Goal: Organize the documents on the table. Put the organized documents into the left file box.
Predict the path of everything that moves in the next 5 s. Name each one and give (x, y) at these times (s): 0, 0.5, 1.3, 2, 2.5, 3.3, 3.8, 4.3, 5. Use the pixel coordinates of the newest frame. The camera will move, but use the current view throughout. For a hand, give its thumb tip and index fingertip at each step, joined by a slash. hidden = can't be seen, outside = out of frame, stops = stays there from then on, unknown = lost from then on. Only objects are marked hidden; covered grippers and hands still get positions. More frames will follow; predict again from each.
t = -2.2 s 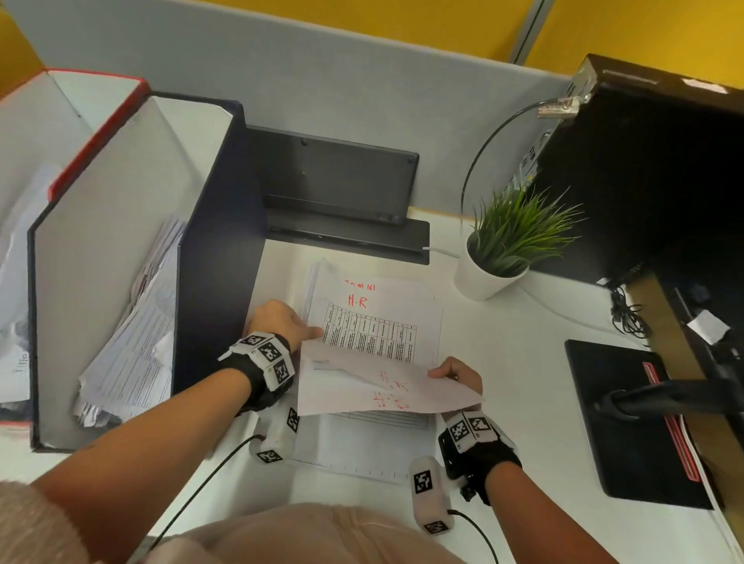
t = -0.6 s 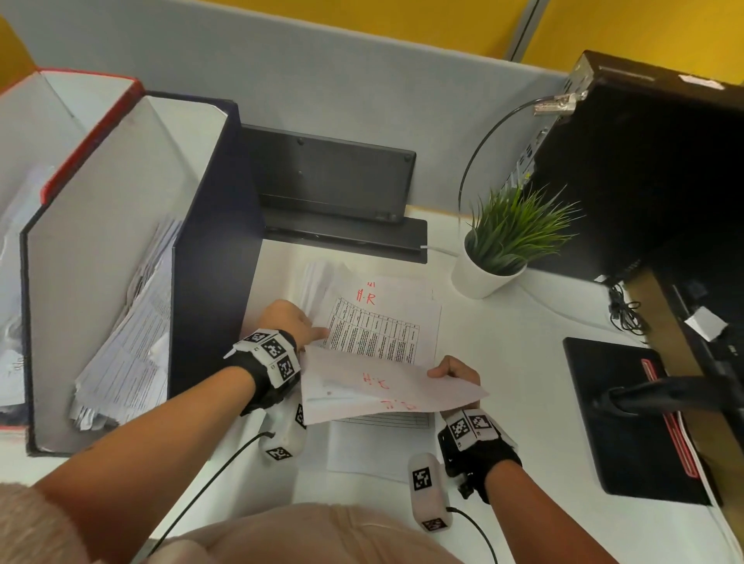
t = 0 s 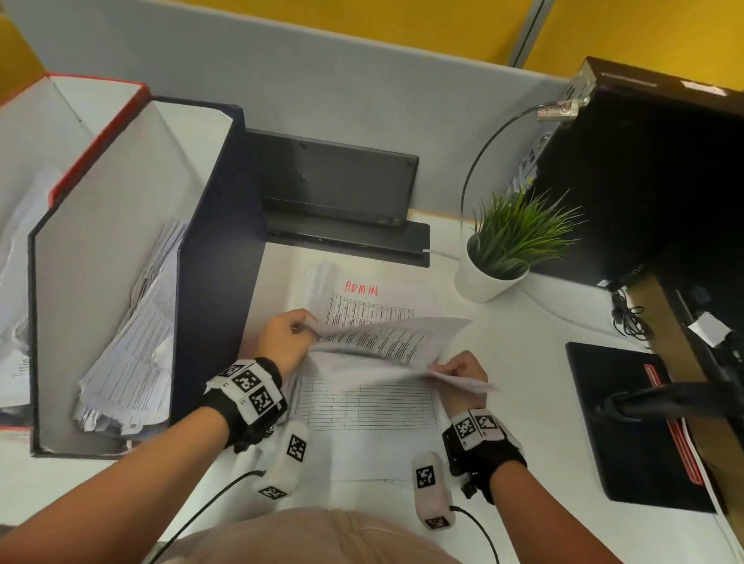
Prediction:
sheets marked HR with lined form: (378, 384) (391, 343) (383, 271) (143, 150) outside hidden hidden hidden hidden
sheets marked ADMIN with dense table: (370, 302) (370, 302) (370, 302) (370, 302) (370, 302) (370, 302) (370, 302) (360, 386) (364, 395)
left hand: (309, 328)/(322, 333) (344, 294)/(350, 298) (337, 305)/(328, 287) (71, 186)/(48, 160) outside (35, 144)/(39, 123) (308, 309)/(312, 307) (326, 337)/(311, 342) (305, 329)/(318, 334)
right hand: (429, 372)/(443, 373) (438, 324)/(440, 316) (408, 310)/(423, 293) (397, 343)/(410, 319) (401, 389)/(433, 354) (403, 393)/(440, 352) (400, 389)/(437, 350) (393, 401)/(408, 351) (416, 371)/(428, 370)

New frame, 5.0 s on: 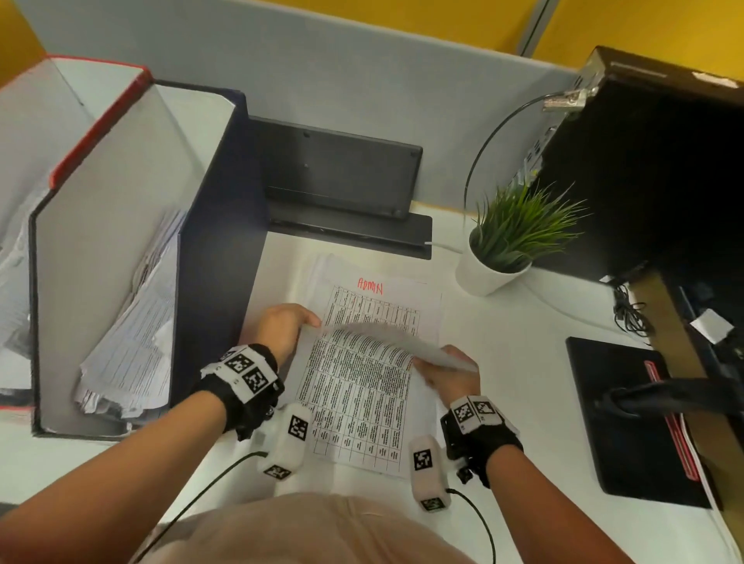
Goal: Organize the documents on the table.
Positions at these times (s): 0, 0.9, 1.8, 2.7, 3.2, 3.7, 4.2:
left hand: (305, 318)/(318, 323) (313, 311)/(322, 301) (322, 325)/(306, 332) (307, 308)/(316, 314) (315, 314)/(303, 324) (313, 322)/(308, 325) (315, 319)/(326, 307)
right hand: (416, 362)/(427, 361) (411, 363)/(433, 354) (433, 370)/(430, 369) (419, 358)/(443, 339) (440, 375)/(452, 377) (441, 369)/(443, 373) (440, 370)/(442, 373)

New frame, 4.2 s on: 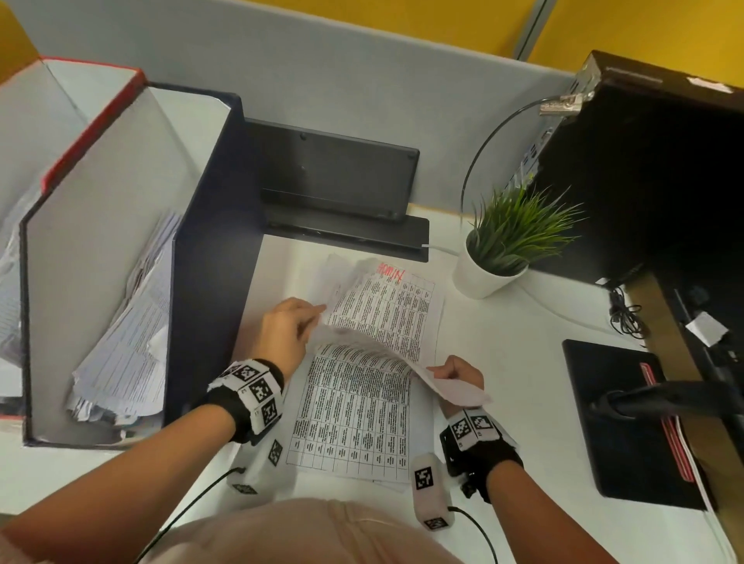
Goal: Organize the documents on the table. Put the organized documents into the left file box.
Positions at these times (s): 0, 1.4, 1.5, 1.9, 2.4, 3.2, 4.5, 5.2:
sheets marked ADMIN with dense table: (360, 390) (368, 390) (368, 386) (369, 389) (385, 323) (380, 277) (162, 268) (147, 311)
left hand: (312, 323)/(323, 311) (315, 314)/(328, 311) (306, 320)/(320, 324) (297, 323)/(311, 328) (341, 306)/(342, 283) (344, 307)/(336, 295) (135, 296)/(139, 274) (175, 175)/(177, 151)
right hand: (437, 373)/(439, 377) (441, 376)/(438, 375) (441, 378)/(438, 378) (414, 364)/(428, 351) (442, 305)/(451, 289) (405, 313)/(421, 297) (396, 397)/(434, 354) (397, 394)/(430, 355)

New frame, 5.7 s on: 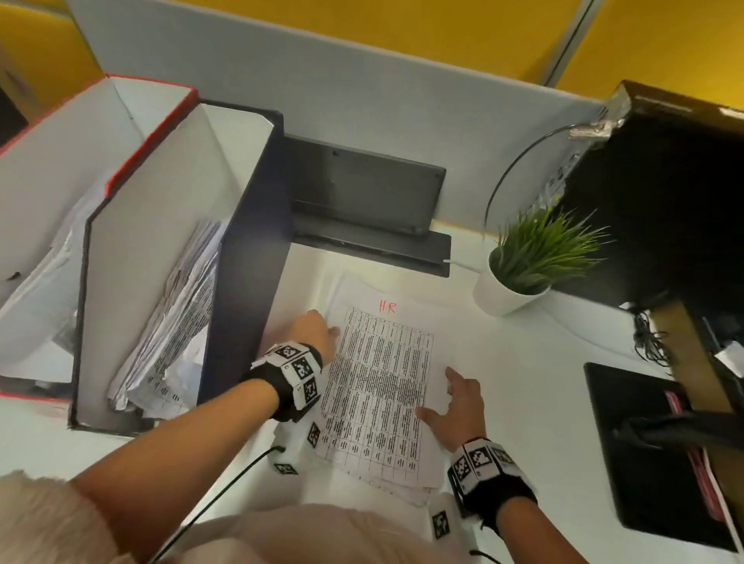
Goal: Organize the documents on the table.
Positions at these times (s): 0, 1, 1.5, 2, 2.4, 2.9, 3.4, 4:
sheets marked HR with dense table: (378, 386) (387, 400) (385, 407) (386, 396) (388, 402) (390, 413) (389, 400) (390, 412)
left hand: (337, 327)/(321, 329) (322, 333)/(338, 337) (338, 341)/(325, 351) (331, 343)/(339, 343) (314, 333)/(330, 333) (343, 343)/(326, 346) (327, 345)/(340, 346) (333, 343)/(324, 344)
right hand: (414, 407)/(448, 368) (440, 390)/(441, 386) (443, 398)/(444, 391) (428, 384)/(456, 377) (445, 394)/(450, 392) (447, 395)/(460, 395) (430, 385)/(463, 372) (444, 397)/(462, 401)

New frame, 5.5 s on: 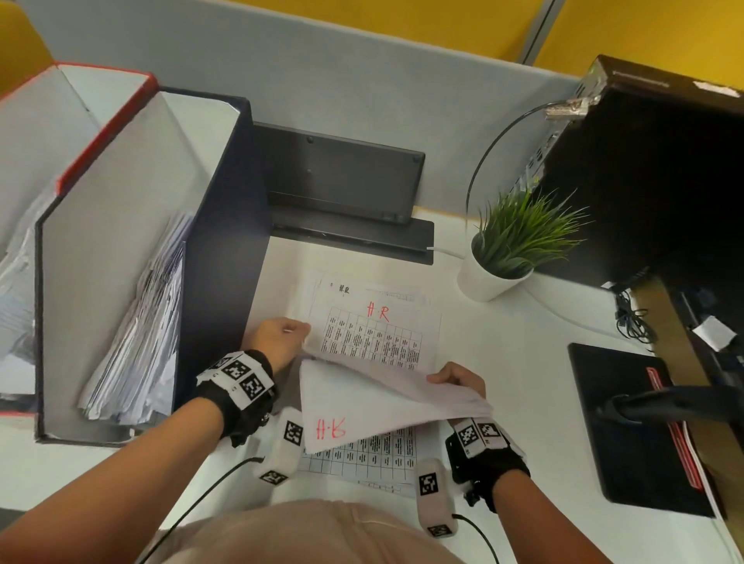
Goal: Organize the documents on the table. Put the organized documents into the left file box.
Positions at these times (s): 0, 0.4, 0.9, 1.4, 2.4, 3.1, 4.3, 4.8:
sheets marked HR with dense table: (372, 407) (373, 402) (372, 396) (405, 358) (379, 283) (2, 108) hidden (14, 326)
left hand: (306, 329)/(307, 329) (336, 339)/(325, 333) (312, 348)/(325, 346) (355, 301)/(358, 312) (337, 314)/(328, 306) outside (143, 151)/(163, 141) (317, 340)/(296, 336)
right hand: (433, 387)/(436, 381) (440, 390)/(444, 387) (446, 379)/(441, 367) (453, 335)/(457, 328) (412, 316)/(423, 296) (404, 344)/(418, 327) (404, 395)/(423, 351) (404, 404)/(424, 365)

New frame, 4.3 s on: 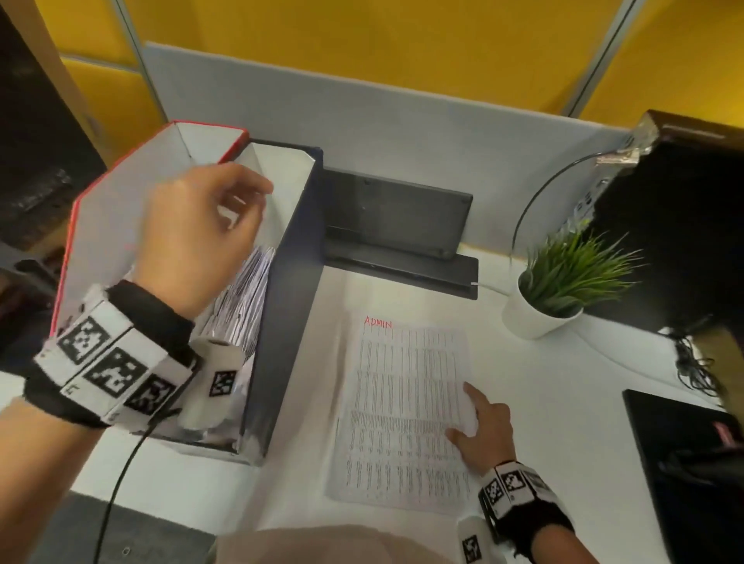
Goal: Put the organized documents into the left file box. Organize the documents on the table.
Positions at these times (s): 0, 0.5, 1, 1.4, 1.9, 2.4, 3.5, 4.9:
sheets marked ADMIN with faint table: (405, 413) (405, 413) (418, 421) (417, 430) (420, 434) (420, 435) (422, 432) (429, 396)
left hand: (257, 193)/(271, 185) (365, 365)/(345, 360) (366, 356)/(356, 373) (361, 358)/(378, 360) (378, 360)/(363, 352) (364, 360)/(364, 350) (382, 366)/(365, 369) (382, 372)/(387, 352)
right hand: (448, 428)/(468, 385) (447, 437)/(468, 399) (451, 429)/(455, 385) (453, 403)/(499, 366) (486, 414)/(490, 416) (489, 421)/(489, 413) (483, 420)/(491, 423) (469, 399)/(488, 392)

